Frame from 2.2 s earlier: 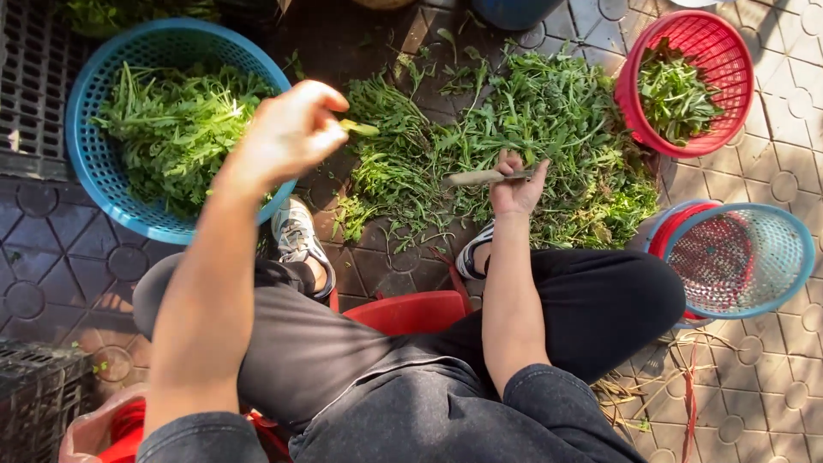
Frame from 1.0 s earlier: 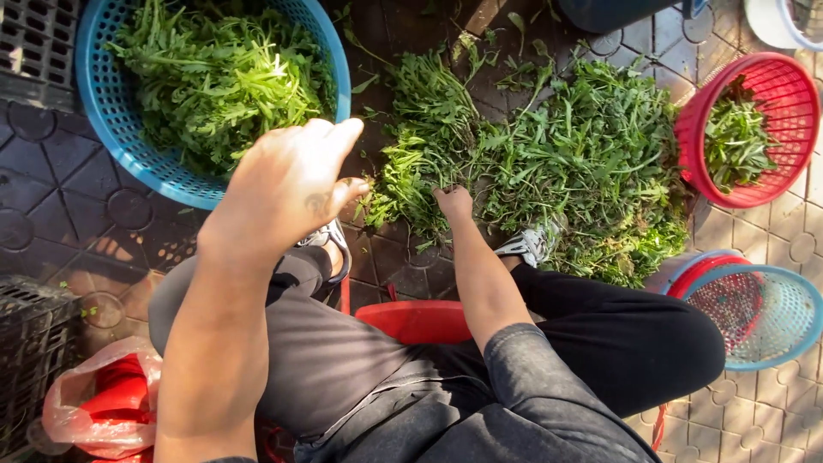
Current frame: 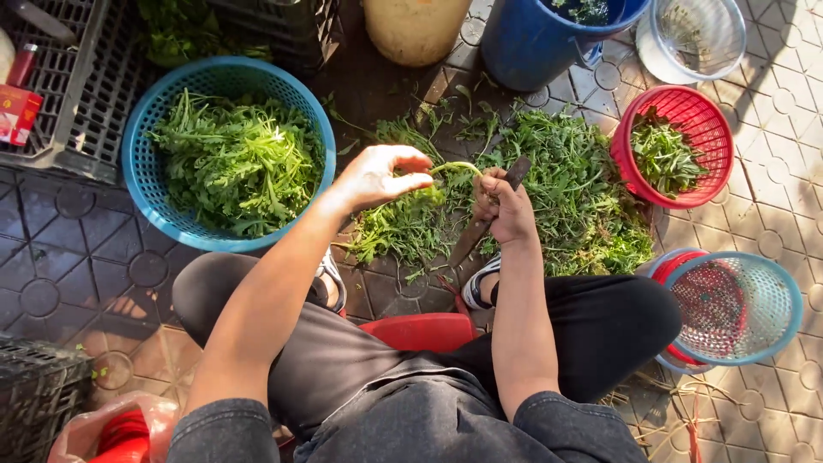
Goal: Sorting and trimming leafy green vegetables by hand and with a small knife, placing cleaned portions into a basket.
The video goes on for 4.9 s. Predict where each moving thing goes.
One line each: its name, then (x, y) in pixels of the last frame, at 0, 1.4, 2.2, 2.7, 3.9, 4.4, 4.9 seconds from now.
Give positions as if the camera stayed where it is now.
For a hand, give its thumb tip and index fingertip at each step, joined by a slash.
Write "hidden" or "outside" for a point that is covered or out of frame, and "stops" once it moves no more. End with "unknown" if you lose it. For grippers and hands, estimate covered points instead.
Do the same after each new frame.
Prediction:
small knife: (489, 212) (465, 202) (492, 227) (454, 219) (456, 185) (472, 243) (458, 249)
leafy sprig with curved stem: (450, 168) (449, 184) (477, 186) (444, 179) (406, 181) (429, 164) (433, 194)
left hand: (427, 174)/(430, 170) (450, 176)/(450, 176) (425, 202)/(426, 202) (430, 184)/(428, 183) (394, 191)/(385, 188) (423, 174)/(418, 181) (435, 186)/(433, 192)
right hand: (482, 179)/(484, 183) (437, 185)/(442, 180) (503, 178)/(503, 181) (462, 171)/(455, 171) (429, 191)/(430, 188) (481, 177)/(458, 175) (502, 188)/(465, 196)

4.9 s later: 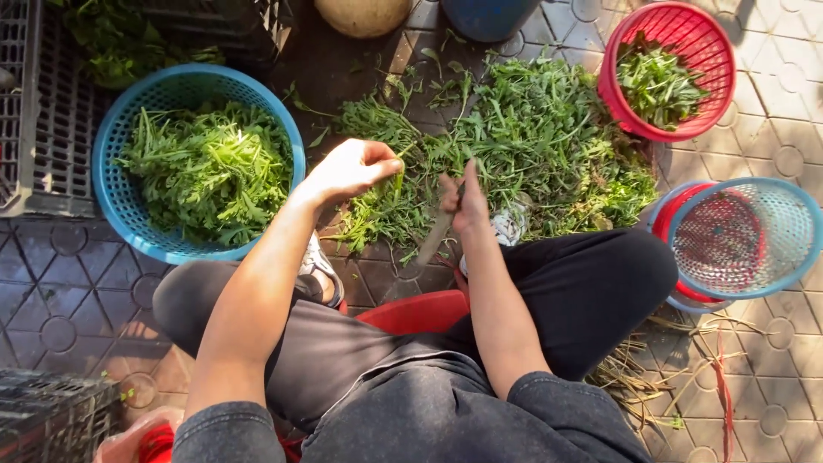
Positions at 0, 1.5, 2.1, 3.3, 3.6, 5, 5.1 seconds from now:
small knife: (442, 224) (398, 207) (420, 250) (408, 222) (413, 224) (498, 184) (481, 182)
leafy sprig with curved stem: (397, 174) (375, 140) hidden hidden hidden hidden hidden
tuft of dark green leaves: hidden hidden hidden hidden hidden (461, 136) (501, 105)
left hand: (397, 166)/(399, 172) (372, 146)/(370, 151) (220, 152)/(170, 115) (390, 171)/(385, 175) (393, 172)/(383, 176) (317, 172)/(302, 127) (304, 174)/(286, 125)
right hand: (476, 153)/(443, 167) (408, 152)/(389, 145) (402, 199)/(402, 207) (439, 144)/(398, 152) (416, 157)/(405, 167) (476, 145)/(478, 148) (521, 123)/(530, 122)

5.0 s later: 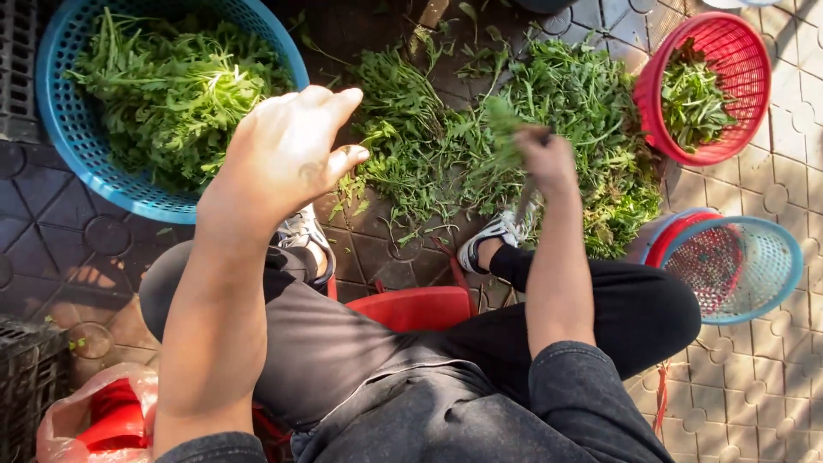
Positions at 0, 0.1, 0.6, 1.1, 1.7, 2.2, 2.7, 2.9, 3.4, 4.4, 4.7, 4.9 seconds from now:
small knife: (530, 186) (510, 179) (436, 152) (448, 118) (443, 226) (468, 177) (469, 184) (469, 186) (469, 192) (500, 158) (443, 225) (429, 214)
tuft of dark green leaves: (502, 126) (550, 98) hidden hidden hidden hidden hidden hidden hidden hidden hidden hidden
long-stemmed leafy sprig: hidden hidden hidden (410, 125) (391, 110) (398, 166) hidden hidden hidden hidden hidden hidden
pale green leafy sprig: hidden hidden hidden hidden hidden hidden (387, 174) (387, 174) (410, 156) (391, 121) (255, 151) hidden
left hand: (360, 159)/(349, 100) (345, 160)/(334, 95) (342, 157)/(326, 94) (409, 138)/(398, 101) (362, 98)/(365, 98) (386, 150)/(387, 143) (296, 137)/(266, 87) (315, 163)/(296, 98) (396, 170)/(386, 147) (374, 148)/(362, 157) (242, 142)/(233, 126) (166, 126)/(107, 61)
right hand: (516, 140)/(516, 142) (567, 124)/(575, 124) (389, 141)/(388, 137) (415, 135)/(417, 127) (451, 158)/(419, 160) (526, 126)/(498, 126) (400, 199)/(409, 198) (392, 198)/(401, 197) (443, 182)/(444, 181) (572, 150)/(536, 141) (469, 167)/(469, 174) (435, 154)/(437, 151)

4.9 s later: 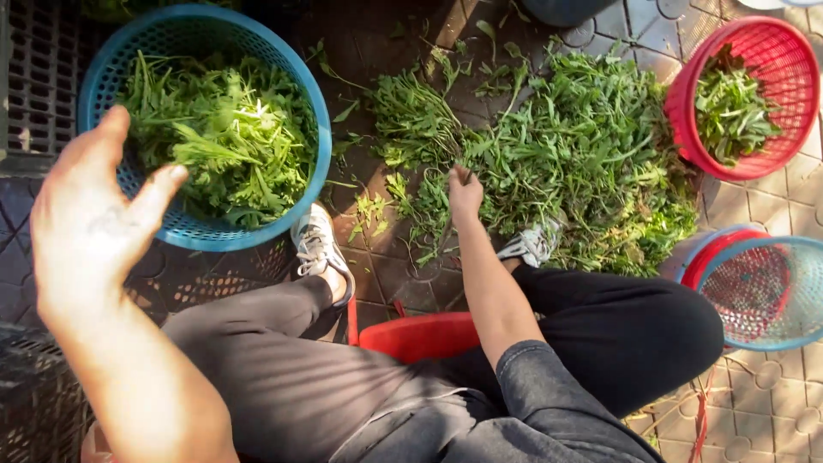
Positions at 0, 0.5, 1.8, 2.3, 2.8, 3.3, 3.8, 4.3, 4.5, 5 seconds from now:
small knife: (447, 231) hidden (491, 255) (457, 232) (490, 197) (554, 185) (475, 219) (491, 231) (494, 234) (462, 178)
large bunch of leafy greens: (414, 109) (412, 106) (426, 184) (441, 228) (444, 254) (425, 255) (429, 256) (257, 152) hidden hidden
thick-stemmed leafy bunch: hidden hidden hidden hidden hidden hidden hidden (385, 185) (385, 185) (372, 172)
left hand: (182, 173)/(127, 115) (259, 212)/(232, 145) (394, 159)/(390, 153) (422, 198)/(413, 191) (434, 198)/(439, 201) (427, 201)/(429, 203) (438, 216)/(429, 208) (252, 163)/(221, 150) (226, 160)/(181, 103) (271, 138)/(261, 102)
right hand: (453, 171)/(455, 167) (437, 135)/(448, 127) (533, 179)/(485, 190) (505, 157)/(488, 168) (456, 202)/(463, 177) (519, 176)/(548, 153) (480, 160)/(472, 176) (490, 172)/(494, 168) (448, 215)/(446, 196) (447, 191)/(443, 188)

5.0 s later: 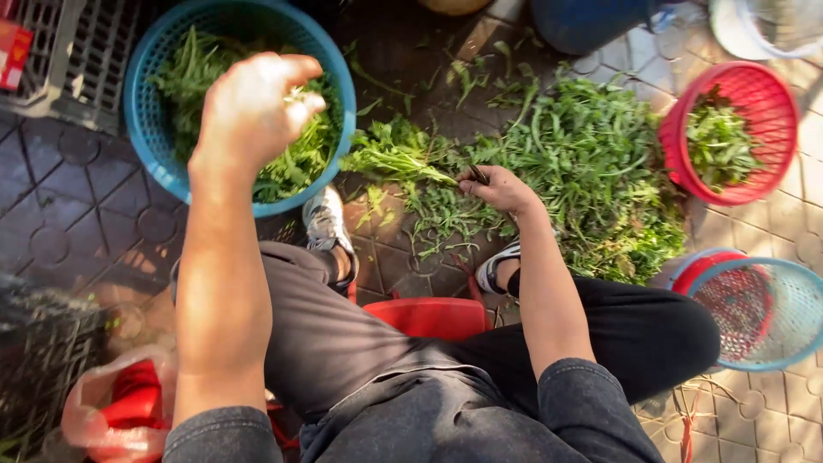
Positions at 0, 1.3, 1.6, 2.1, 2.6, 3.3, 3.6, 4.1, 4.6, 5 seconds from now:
small knife: (477, 175) (502, 191) (484, 204) (486, 171) (475, 174) (463, 178) (466, 183) (470, 190) (476, 163) (464, 222)
thick-stemmed leafy bunch: (396, 161) (441, 162) (445, 167) (429, 164) (233, 83) hidden hidden hidden hidden hidden
small clump of leafy greens: hidden hidden hidden hidden (412, 132) (389, 112) (418, 119) hidden hidden hidden
small green stem: hidden hidden hidden hidden hidden hidden hidden hidden (443, 154) (463, 147)
left hand: (323, 103)/(318, 72) (440, 174)/(427, 181) (450, 183)/(433, 184) (414, 166)/(409, 162) (264, 98)/(203, 32) (341, 163)/(330, 99) (357, 163)/(350, 101) (348, 171)/(342, 115) (433, 161)/(428, 146) (448, 155)/(439, 160)
right hand: (463, 185)/(458, 184) (573, 169)/(547, 170) (488, 154)/(483, 157) (474, 165)/(473, 169) (517, 176)/(516, 171) (426, 169)/(439, 170) (492, 151)/(507, 144) (440, 183)/(437, 181) (448, 161)/(456, 152) (479, 158)/(467, 150)

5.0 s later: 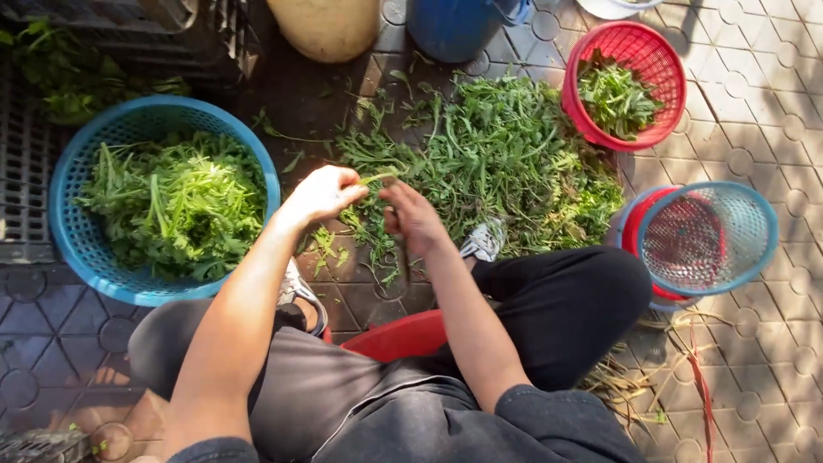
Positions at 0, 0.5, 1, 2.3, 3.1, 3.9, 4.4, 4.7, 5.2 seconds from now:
small knife: (401, 244) (414, 237) hidden (434, 214) (432, 208) (369, 209) (459, 167) (451, 133) (435, 130)
straight-stemmed leafy sprig: hidden hidden (375, 153) (347, 220) hidden hidden hidden hidden hidden
left hand: (363, 190)/(359, 196) (222, 197)/(189, 167) (265, 220)/(253, 175) (333, 220)/(332, 223) (267, 226)/(246, 173) (268, 223)/(255, 172) (256, 233)/(243, 181) (254, 240)/(237, 189) (261, 229)/(247, 186)
right hand: (393, 184)/(383, 179) (432, 185)/(428, 190) (398, 167)/(404, 168) (488, 175)/(467, 191) (412, 184)/(414, 184) (367, 221)/(364, 205) (458, 129)/(448, 136) (444, 131)/(449, 141) (435, 141)/(446, 142)

